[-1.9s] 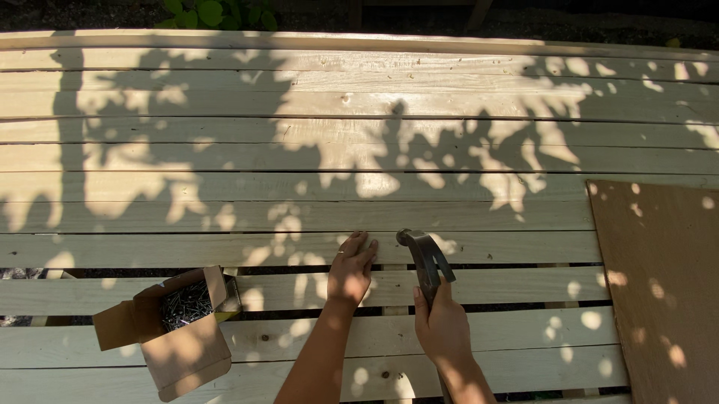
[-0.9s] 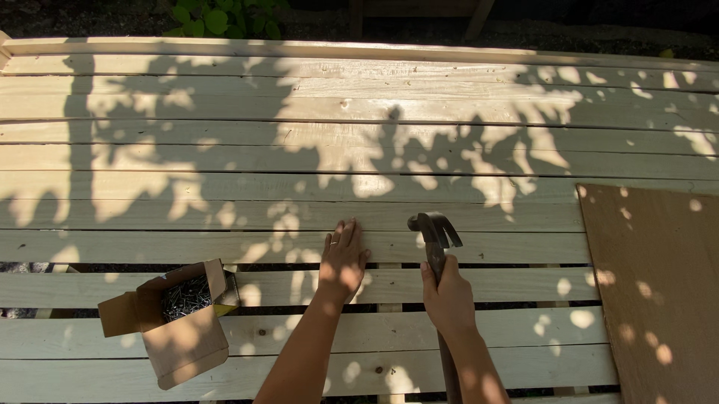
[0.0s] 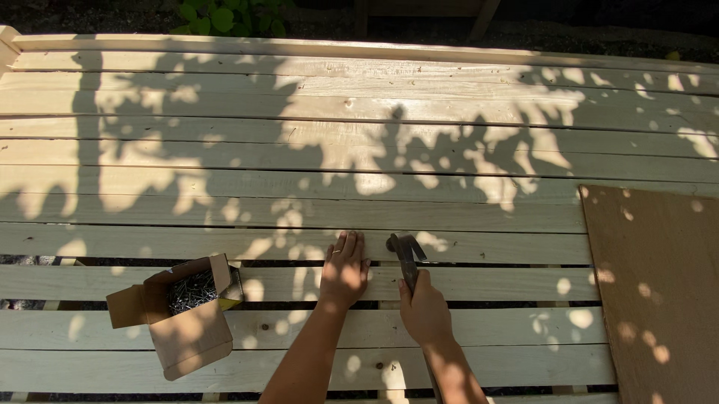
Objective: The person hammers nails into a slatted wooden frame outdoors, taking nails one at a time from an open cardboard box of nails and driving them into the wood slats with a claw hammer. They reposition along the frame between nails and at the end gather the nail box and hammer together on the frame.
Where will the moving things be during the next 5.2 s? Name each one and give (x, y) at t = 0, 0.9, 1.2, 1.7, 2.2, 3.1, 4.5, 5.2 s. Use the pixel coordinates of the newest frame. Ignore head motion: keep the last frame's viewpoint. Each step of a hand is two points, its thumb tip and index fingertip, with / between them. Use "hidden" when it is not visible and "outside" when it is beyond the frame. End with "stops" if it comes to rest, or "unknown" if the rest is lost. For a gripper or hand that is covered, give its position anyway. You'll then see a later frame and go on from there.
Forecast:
claw hammer: (419, 309) (537, 343) (537, 343) (533, 336) (398, 284) (312, 282) (437, 293) (435, 296)
pale wooden slat: (390, 246) (391, 251) (387, 260) (387, 255) (390, 269) stops
left hand: (368, 260)/(359, 233) (354, 243)/(344, 232) (349, 251)/(343, 239) (356, 257)/(342, 239) (342, 249)/(338, 232) (212, 255)/(208, 253) (379, 222)/(378, 222) (382, 229)/(380, 228)
right hand: (405, 282)/(414, 287) (422, 256)/(429, 235) (414, 266)/(420, 246) (514, 334)/(558, 345) (395, 254)/(393, 267) (301, 263)/(304, 279) (427, 273)/(424, 288) (424, 275)/(422, 292)

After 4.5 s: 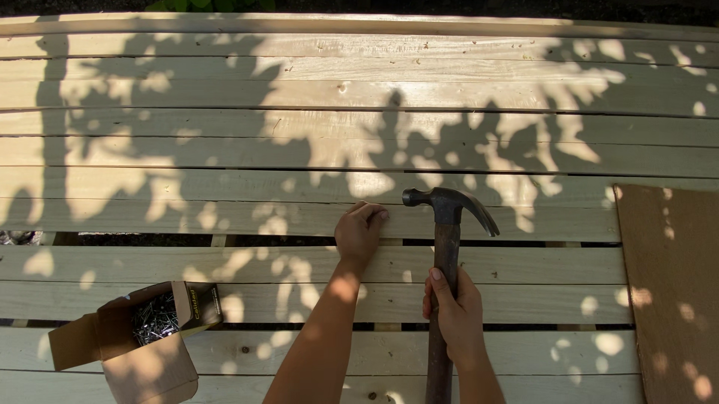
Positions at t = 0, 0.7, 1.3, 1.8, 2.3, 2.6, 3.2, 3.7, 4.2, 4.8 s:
claw hammer: (444, 294) (441, 296) (436, 297) (434, 294) (428, 296) (439, 292) (432, 290) (444, 290) (432, 287) (461, 297)
left hand: (384, 211)/(384, 211) (387, 219)/(385, 218) (392, 224)/(388, 221) (392, 223)/(392, 219) (372, 228)/(379, 219) (372, 229)/(380, 221) (372, 225)/(380, 218) (373, 226)/(381, 217) (373, 223)/(383, 216) (375, 217)/(373, 195)
right hand: (434, 268)/(430, 284) (431, 270)/(429, 287) (418, 285)/(425, 295) (416, 280)/(425, 293) (414, 280)/(421, 291) (423, 280)/(431, 291) (417, 279)/(426, 291) (426, 279)/(435, 287) (422, 274)/(430, 286) (446, 281)/(456, 292)

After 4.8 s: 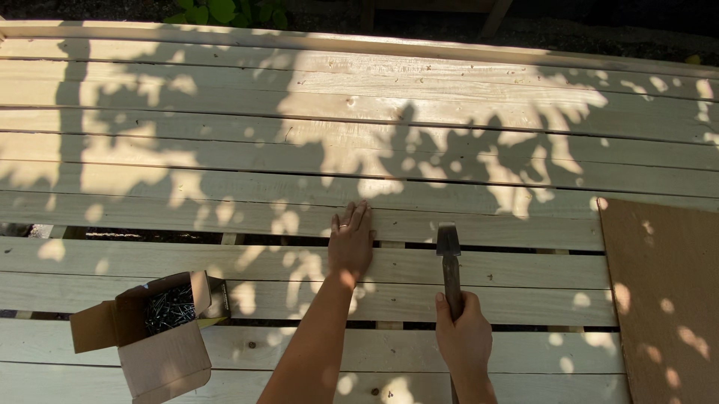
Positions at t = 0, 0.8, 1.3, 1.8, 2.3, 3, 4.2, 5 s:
claw hammer: (455, 307) (429, 302) (333, 280) (325, 283) (352, 269) (447, 288) (431, 300) (436, 298)
small steel nail: hidden hidden hidden hidden (317, 266) (372, 180) (365, 188) (385, 196)
left hand: (371, 230)/(370, 209) (360, 231)/(364, 212) (184, 252)/(195, 242) (206, 255)/(204, 252) (317, 271)/(312, 268) (374, 192)/(372, 184) (361, 199)/(360, 197) (384, 200)/(381, 198)
right hand: (440, 294)/(450, 304) (416, 287)/(416, 301) (306, 274)/(313, 262) (297, 283)/(304, 267) (323, 261)/(338, 242) (424, 276)/(438, 262) (406, 291)/(417, 293) (412, 293)/(422, 288)

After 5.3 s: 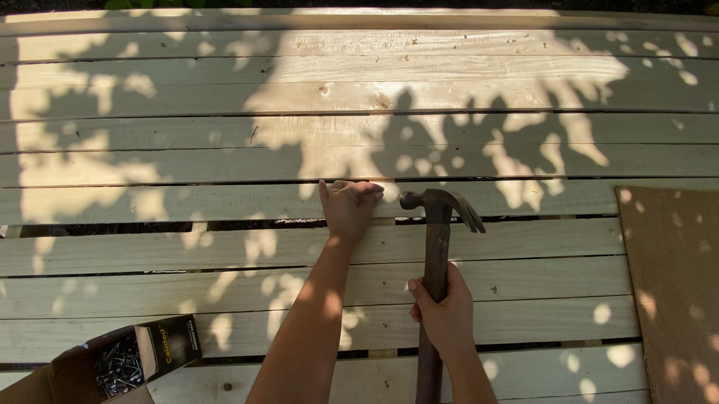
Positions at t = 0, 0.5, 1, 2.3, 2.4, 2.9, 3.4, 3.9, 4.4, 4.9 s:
claw hammer: (435, 286) (431, 292) (428, 289) (426, 271) (433, 270) (435, 270) (433, 268) (441, 287) (442, 296) (409, 269)
pale wooden slat: (382, 200) (382, 200) (382, 200) (382, 200) (382, 200) (382, 200) (382, 200) (380, 196) (381, 199) (363, 191)
left hand: (382, 195)/(378, 194) (384, 200)/(384, 199) (383, 203)/(376, 179) (371, 197)/(364, 177) (371, 198)/(364, 178) (364, 197)/(364, 182) (365, 196)/(366, 181) (371, 194)/(367, 174) (360, 180)/(357, 171) (332, 210)/(344, 199)
right hand: (410, 280)/(421, 281) (411, 285)/(420, 285) (410, 278)/(417, 275) (407, 253)/(417, 248) (418, 261)/(426, 254) (417, 260)/(428, 254) (413, 252)/(423, 249) (428, 269)/(434, 273) (429, 281)/(429, 287) (387, 255)/(397, 253)

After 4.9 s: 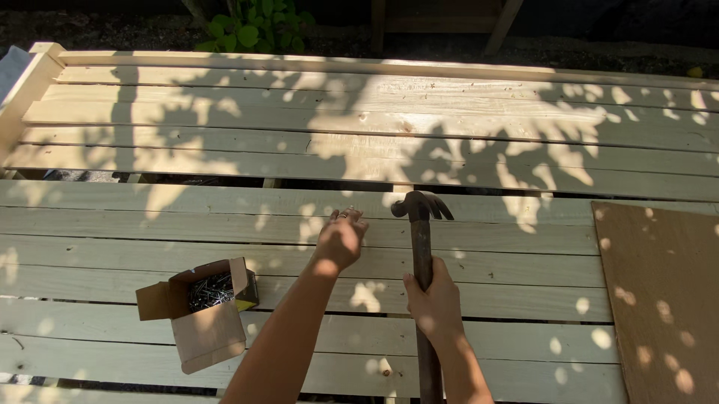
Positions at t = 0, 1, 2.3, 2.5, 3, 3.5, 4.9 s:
claw hammer: (425, 286) (333, 277) (429, 191) (462, 219) (489, 232) (451, 248) (441, 254)
small steel nail: hidden hidden (375, 172) (370, 164) (389, 182) (391, 207) (388, 215)
left hand: (356, 232)/(367, 224) (281, 263)/(281, 262) (366, 162)/(371, 167) (370, 160)/(370, 164) (386, 183)/(387, 179) (388, 207)/(387, 208) (386, 216)/(381, 206)
right hand: (406, 272)/(414, 272) (309, 267)/(317, 255) (393, 169)/(398, 157) (425, 196)/(435, 193) (468, 226)/(471, 221) (435, 247)/(435, 240) (423, 249)/(427, 244)

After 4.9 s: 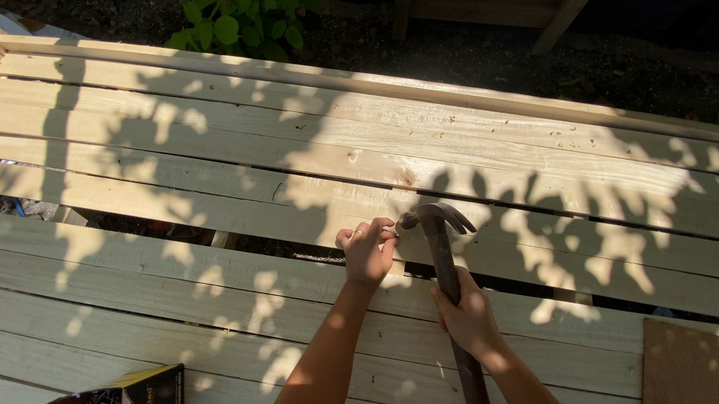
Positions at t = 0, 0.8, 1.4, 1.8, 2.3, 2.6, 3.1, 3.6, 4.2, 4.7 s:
claw hammer: (452, 296) (449, 300) (455, 292) (455, 288) (464, 292) (453, 293) (457, 284) (465, 288) (456, 284) (418, 272)
pale wooden slat: (395, 241) (395, 241) (395, 241) (395, 241) (395, 241) (395, 241) (395, 241) (390, 238) (390, 232) (382, 220)
left hand: (394, 238)/(390, 226) (391, 238)/(383, 221) (379, 246)/(371, 231) (371, 244)/(371, 231) (372, 242)/(371, 231) (372, 240)/(372, 229) (363, 246)/(368, 225) (357, 226)/(362, 222) (351, 232)/(360, 221) (353, 247)/(352, 227)
right hand: (432, 287)/(437, 280) (432, 291)/(438, 278) (440, 286)/(445, 272) (438, 284)/(444, 269) (445, 289)/(452, 275) (435, 287)/(441, 275) (442, 273)/(447, 264) (447, 276)/(450, 268) (436, 271)/(441, 265) (396, 260)/(399, 256)

